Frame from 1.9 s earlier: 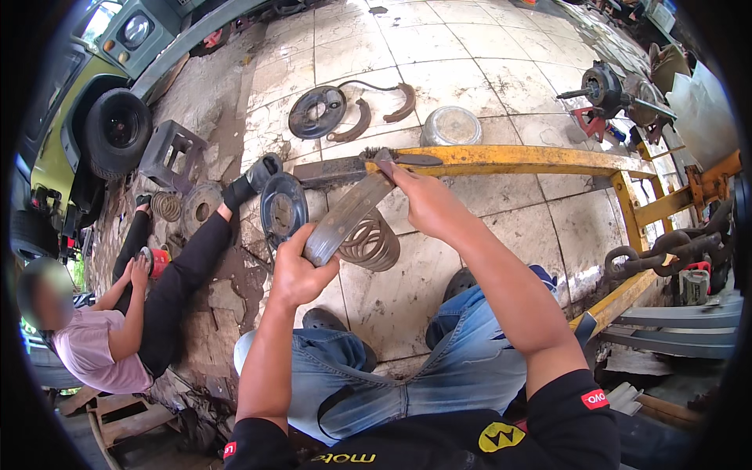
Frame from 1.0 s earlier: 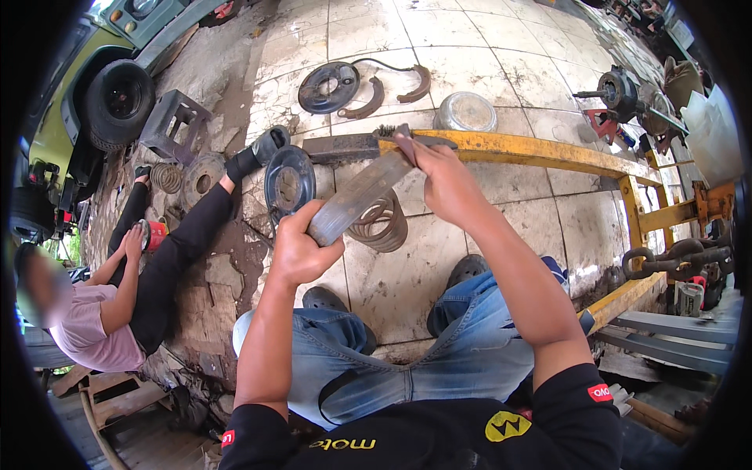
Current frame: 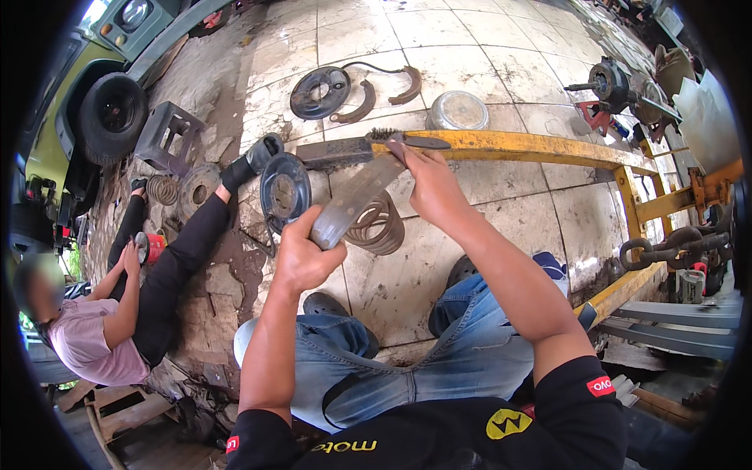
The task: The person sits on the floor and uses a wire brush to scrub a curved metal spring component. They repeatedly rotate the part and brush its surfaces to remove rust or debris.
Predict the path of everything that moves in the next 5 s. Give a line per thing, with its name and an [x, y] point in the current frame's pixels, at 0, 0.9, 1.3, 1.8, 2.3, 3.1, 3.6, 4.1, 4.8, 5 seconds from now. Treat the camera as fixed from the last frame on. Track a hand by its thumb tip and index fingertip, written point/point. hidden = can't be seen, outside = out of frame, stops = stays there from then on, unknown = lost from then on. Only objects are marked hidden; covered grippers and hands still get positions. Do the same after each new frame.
curved rusty brake shoe: [349, 204] [322, 195] [316, 195] [315, 199] [320, 203] [326, 211] stops
piece of sandpaper: [397, 148] [381, 132] [389, 130] [366, 128] [382, 125] [348, 146] [385, 130] [342, 163] [342, 150] [390, 136]
left hand: [340, 241]/[334, 224] [334, 229]/[329, 210] [328, 234]/[326, 206] [324, 229]/[326, 205] [326, 229]/[328, 212] [314, 205]/[333, 206] stops
right hand: [417, 181]/[392, 143] [412, 166]/[383, 125] [414, 154]/[387, 116] [400, 162]/[366, 125] [402, 160]/[376, 122] [389, 170]/[352, 140] [396, 170]/[369, 129] [384, 181]/[342, 154] [385, 179]/[344, 149] [407, 166]/[377, 129]

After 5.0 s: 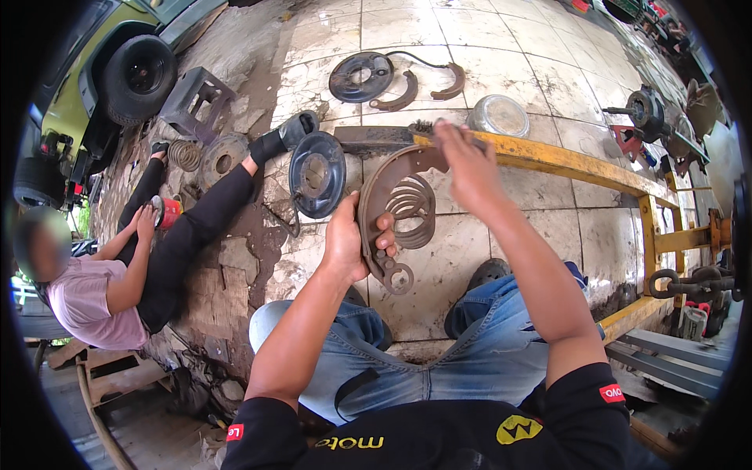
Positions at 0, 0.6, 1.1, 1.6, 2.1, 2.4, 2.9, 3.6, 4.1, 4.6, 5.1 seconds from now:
curved rusty brake shoe: [374, 197] [375, 197] [382, 208] [379, 196] [398, 188] [399, 187] [388, 202] [376, 200] [374, 194] [365, 189] [362, 188]
piece of sandpaper: [444, 132] [446, 126] [399, 154] [449, 132] [451, 128] [464, 129] [415, 139] [421, 133] [409, 160] [414, 156] [432, 156]
left hand: [356, 194]/[385, 197] [359, 193]/[387, 196] [368, 198]/[395, 202] [360, 195]/[389, 197] [375, 193]/[404, 199] [380, 190]/[410, 194] [371, 196]/[401, 199] [361, 195]/[389, 195] [356, 192]/[386, 191] [352, 190]/[379, 190] [345, 191]/[374, 190]
right hand: [457, 165]/[433, 122] [454, 166]/[430, 121] [440, 186]/[402, 147] [462, 169]/[437, 121] [464, 171]/[440, 125] [471, 166]/[450, 124] [449, 173]/[417, 132] [450, 166]/[418, 126] [428, 190]/[392, 166] [442, 180]/[408, 156] [462, 177]/[425, 149]

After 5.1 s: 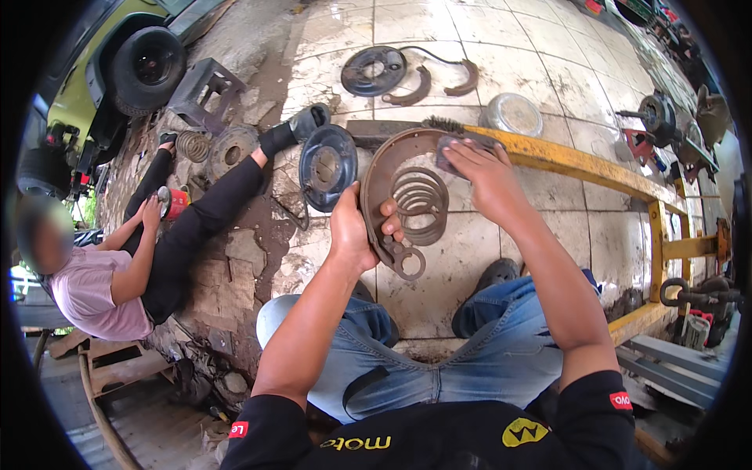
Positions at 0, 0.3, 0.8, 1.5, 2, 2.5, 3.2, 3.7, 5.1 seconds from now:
curved rusty brake shoe: [377, 182] [378, 177] [354, 162] [410, 183] [396, 183] [358, 170] [347, 168] [372, 178] [384, 205]
piece of sandpaper: [449, 153] [430, 144] [471, 143] [478, 155] [448, 116] [410, 151] [401, 178] [420, 180] [422, 186]
left hand: [360, 185]/[389, 185] [360, 180]/[388, 183] [338, 173]/[365, 168] [376, 178]/[423, 193] [405, 180]/[400, 167] [363, 163]/[350, 145] [353, 155]/[344, 143] [381, 163]/[363, 153] [385, 171]/[381, 174]
right hand: [478, 175]/[442, 145] [466, 166]/[432, 138] [473, 172]/[460, 130] [475, 134]/[466, 121] [448, 133]/[440, 115] [422, 188]/[408, 163] [417, 209]/[399, 178] [429, 200]/[422, 188] [434, 209]/[417, 189]

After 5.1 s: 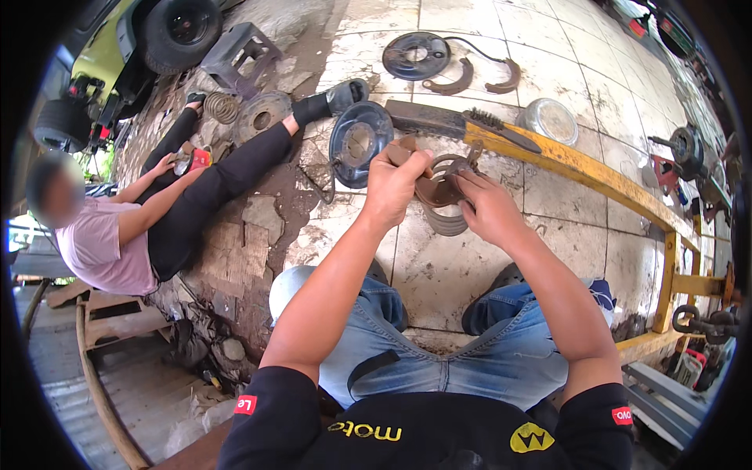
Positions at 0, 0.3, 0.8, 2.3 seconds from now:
piece of sandpaper: [458, 173] [458, 157] [452, 163] [452, 156]

